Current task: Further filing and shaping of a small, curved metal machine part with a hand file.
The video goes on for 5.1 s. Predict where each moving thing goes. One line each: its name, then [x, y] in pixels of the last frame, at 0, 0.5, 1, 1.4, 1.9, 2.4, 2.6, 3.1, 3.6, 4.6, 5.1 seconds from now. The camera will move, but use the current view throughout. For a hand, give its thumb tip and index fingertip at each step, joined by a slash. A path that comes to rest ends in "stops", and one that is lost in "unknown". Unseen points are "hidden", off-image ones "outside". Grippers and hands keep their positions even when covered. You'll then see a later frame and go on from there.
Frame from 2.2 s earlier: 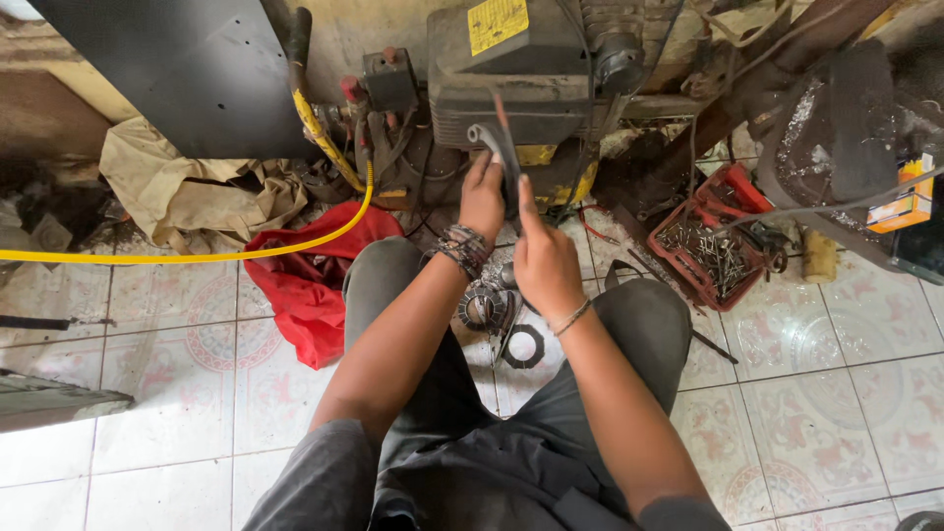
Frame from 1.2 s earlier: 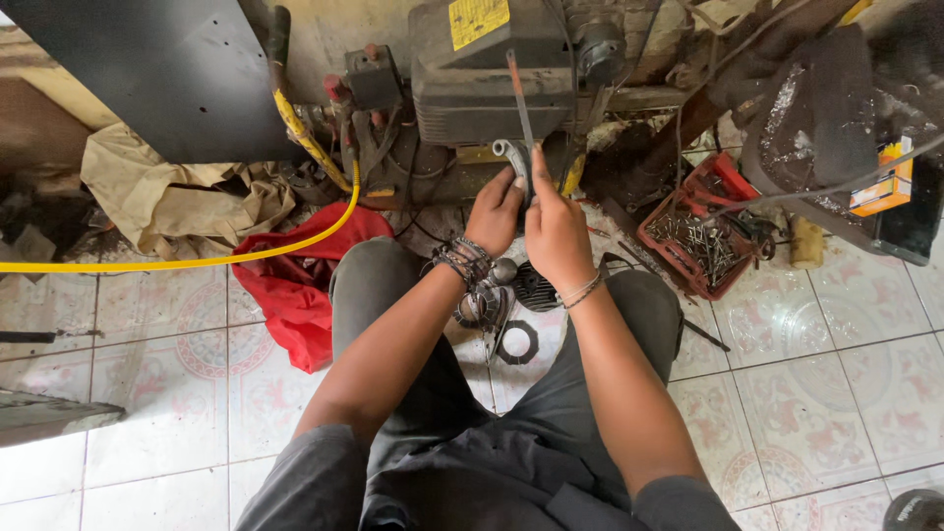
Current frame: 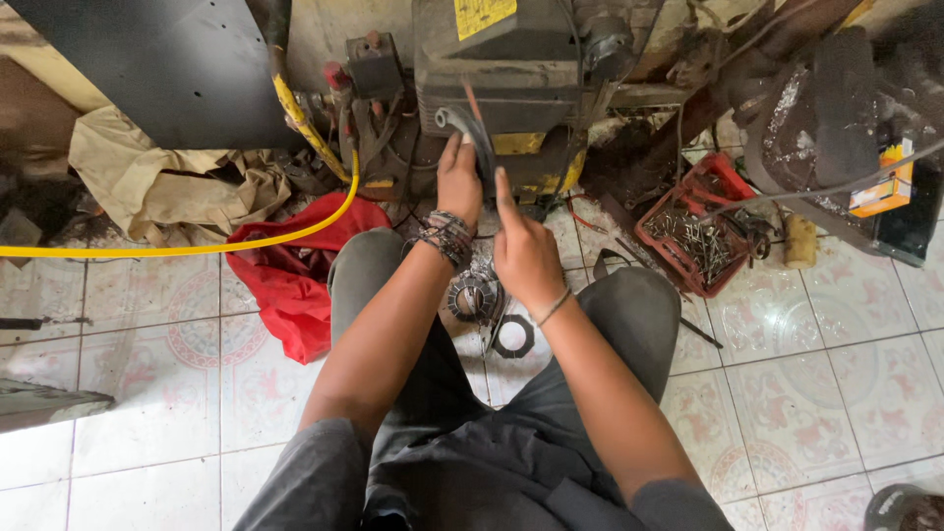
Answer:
curved gray metal brake shoe: [481, 145] [483, 145] [489, 147] [482, 147] [494, 149] [494, 148] [484, 143] [501, 150] [507, 155] [489, 148] [504, 145]
thin hacksaw blade used as a file: [481, 128] [485, 117] [488, 99] [481, 120] [491, 103] [495, 112] [487, 128] [503, 102] [510, 100] [489, 123] [504, 99]
left hand: [471, 141]/[469, 127] [483, 152]/[486, 134] [484, 163]/[492, 152] [478, 157]/[488, 142] [487, 160]/[492, 143] [500, 142]/[494, 129] [484, 144]/[482, 128] [506, 149]/[502, 139] [518, 156]/[514, 146] [489, 157]/[488, 140] [508, 152]/[507, 144]
right hand: [510, 227]/[501, 174] [511, 213]/[502, 158] [512, 206]/[502, 147] [507, 218]/[497, 161] [515, 208]/[504, 146] [519, 212]/[511, 157] [513, 223]/[503, 171] [524, 206]/[515, 147] [530, 203]/[522, 143] [516, 222]/[505, 163] [521, 197]/[516, 139]

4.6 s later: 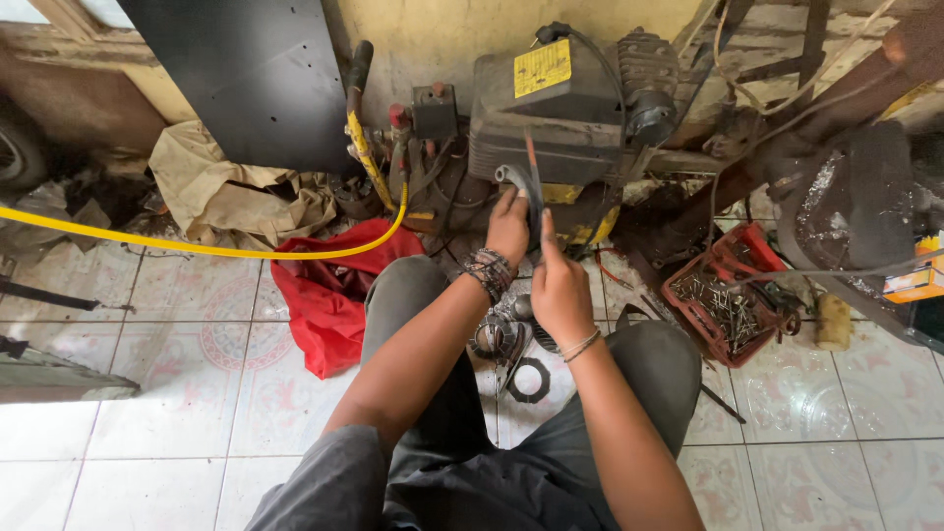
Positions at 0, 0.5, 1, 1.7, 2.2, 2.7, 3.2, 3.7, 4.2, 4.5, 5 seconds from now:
curved gray metal brake shoe: [528, 196] [543, 195] [494, 172] [553, 199] [557, 212] [555, 198] [534, 201] [538, 204] [532, 202] [536, 198] [485, 183]
thin hacksaw blade used as a file: [535, 174] [552, 155] [586, 176] [620, 167] [595, 182] [605, 180] [601, 184] [576, 188] [541, 186] [549, 176] [512, 212]
left hand: [528, 204]/[528, 188] [547, 201]/[546, 194] [482, 156]/[500, 159] [548, 216]/[537, 217] [548, 231]/[537, 226] [555, 213]/[544, 219] [529, 187]/[544, 192] [542, 189]/[554, 194] [533, 190]/[549, 182] [528, 202]/[539, 189] [468, 159]/[496, 174]
right hand: [550, 266]/[546, 211] [557, 244]/[559, 191] [583, 264]/[592, 221] [614, 254]/[625, 210] [598, 265]/[599, 225] [599, 266]/[610, 227] [582, 265]/[600, 228] [569, 267]/[583, 226] [556, 280]/[554, 233] [555, 275]/[555, 224] [548, 302]/[532, 251]

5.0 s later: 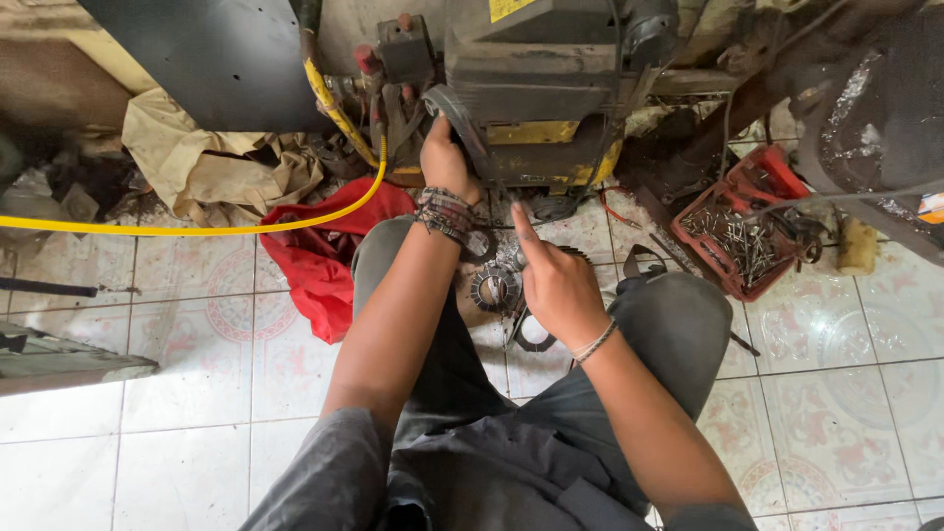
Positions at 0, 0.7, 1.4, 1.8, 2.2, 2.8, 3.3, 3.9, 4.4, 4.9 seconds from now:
curved gray metal brake shoe: [463, 130] [473, 126] [513, 151] [519, 153] [527, 142] [522, 181] [479, 160] [488, 150] [494, 148] [488, 141]
thin hacksaw blade used as a file: [488, 162] [538, 147] [538, 150] [540, 112] [543, 104] [505, 132] [526, 111] [509, 124] [487, 129] [491, 134]
left hand: [441, 104]/[474, 118] [470, 110]/[484, 119] [511, 119]/[528, 127] [509, 129]/[530, 127] [515, 141]/[531, 130] [520, 179]/[526, 177] [477, 153]/[495, 137] [491, 136]/[506, 129] [484, 133]/[490, 117] [476, 121]/[480, 107]
right hand: [536, 258]/[513, 205] [563, 242]/[558, 193] [558, 241]/[557, 194] [560, 212]/[557, 159] [578, 185]/[563, 134] [557, 212]/[539, 166] [560, 203]/[548, 154] [558, 209]/[536, 166] [552, 216]/[521, 173] [562, 215]/[526, 174]

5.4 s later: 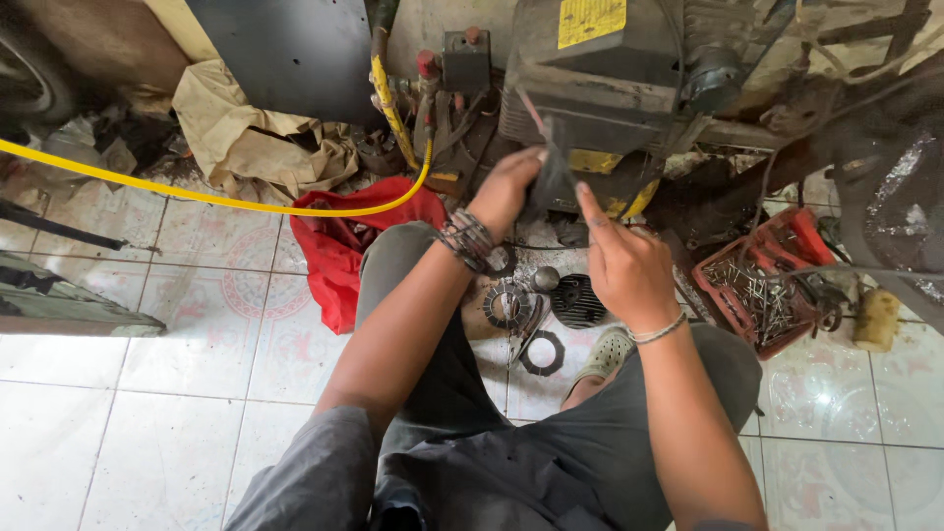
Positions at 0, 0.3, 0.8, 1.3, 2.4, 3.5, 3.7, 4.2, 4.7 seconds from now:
curved gray metal brake shoe: [550, 167] [518, 153] [541, 160] [540, 172] [558, 180] [505, 138] [514, 144] [520, 140] [538, 152]
thin hacksaw blade used as a file: [550, 142] [619, 131] [578, 140] [564, 150] [560, 129] [568, 158] [549, 165] [541, 169] [534, 135]
left hand: [551, 174]/[562, 169] [525, 146]/[540, 135] [537, 152]/[556, 141] [532, 153]/[551, 145] [551, 174]/[566, 160] [501, 138]/[521, 123] [510, 140]/[523, 127] [506, 139]/[518, 132] [526, 149]/[538, 140]
right hand: [604, 235]/[579, 187] [637, 236]/[635, 191] [611, 238]/[600, 194] [603, 244]/[590, 198] [607, 232]/[585, 182] [617, 257]/[597, 213] [603, 254]/[579, 212] [605, 255]/[574, 212] [592, 228]/[563, 183]

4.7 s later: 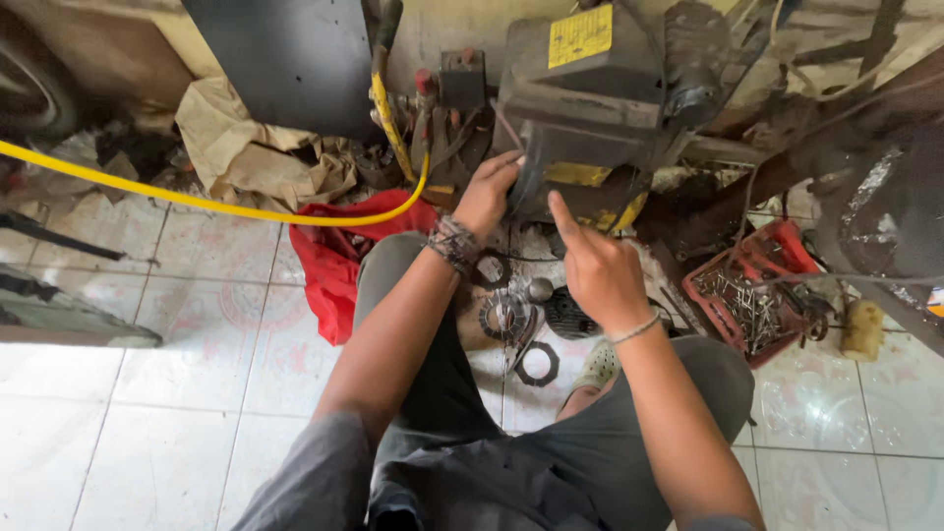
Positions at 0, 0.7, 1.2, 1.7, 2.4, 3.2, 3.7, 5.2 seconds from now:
curved gray metal brake shoe: [528, 167] [525, 172] [480, 147] [492, 154] [517, 169] [462, 143] [523, 171] [521, 168]
thin hacksaw blade used as a file: [524, 150] [512, 146] [516, 179] [570, 164] [536, 169] [554, 189] [560, 167] [547, 152]
left hand: [517, 164]/[528, 156] [524, 168]/[532, 163] [469, 144]/[479, 134] [476, 159]/[490, 146] [511, 165]/[532, 160] [450, 147]/[464, 132] [515, 174]/[543, 171] [508, 159]/[527, 149]
right hand: [579, 237]/[552, 194] [568, 232]/[542, 190] [586, 254]/[552, 220] [599, 246]/[587, 203] [585, 254]/[565, 215] [611, 267]/[580, 229] [607, 258]/[587, 217] [574, 246]/[567, 199]

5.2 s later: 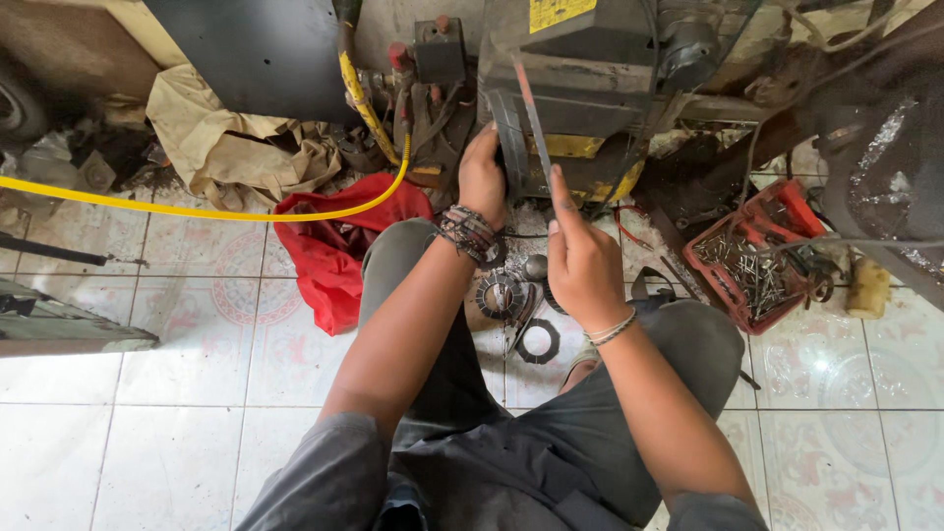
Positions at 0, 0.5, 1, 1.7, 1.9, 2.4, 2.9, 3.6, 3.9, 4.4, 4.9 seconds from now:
curved gray metal brake shoe: [510, 142] [554, 144] [557, 147] [524, 137] [532, 143] [536, 143] [552, 142] [553, 139] [549, 133] [565, 141] [558, 137]
thin hacksaw blade used as a file: [535, 125] [557, 103] [561, 96] [571, 101] [555, 110] [536, 113] [555, 96] [559, 97] [552, 99] [576, 73] [568, 85]
left hand: [496, 133]/[516, 120] [545, 146]/[559, 132] [560, 156]/[562, 135] [511, 125]/[537, 129] [514, 123]/[539, 129] [523, 148]/[543, 130] [553, 146]/[557, 128] [549, 132]/[546, 122] [544, 127]/[544, 116] [560, 147]/[566, 129] [562, 142]/[561, 126]
right hand: [569, 226]/[559, 176] [579, 216]/[571, 159] [576, 217]/[568, 153] [583, 214]/[581, 165] [578, 215]/[569, 166] [568, 221]/[555, 166] [577, 214]/[568, 153] [579, 213]/[572, 153] [580, 216]/[570, 156] [587, 195]/[584, 132] [585, 208]/[578, 144]

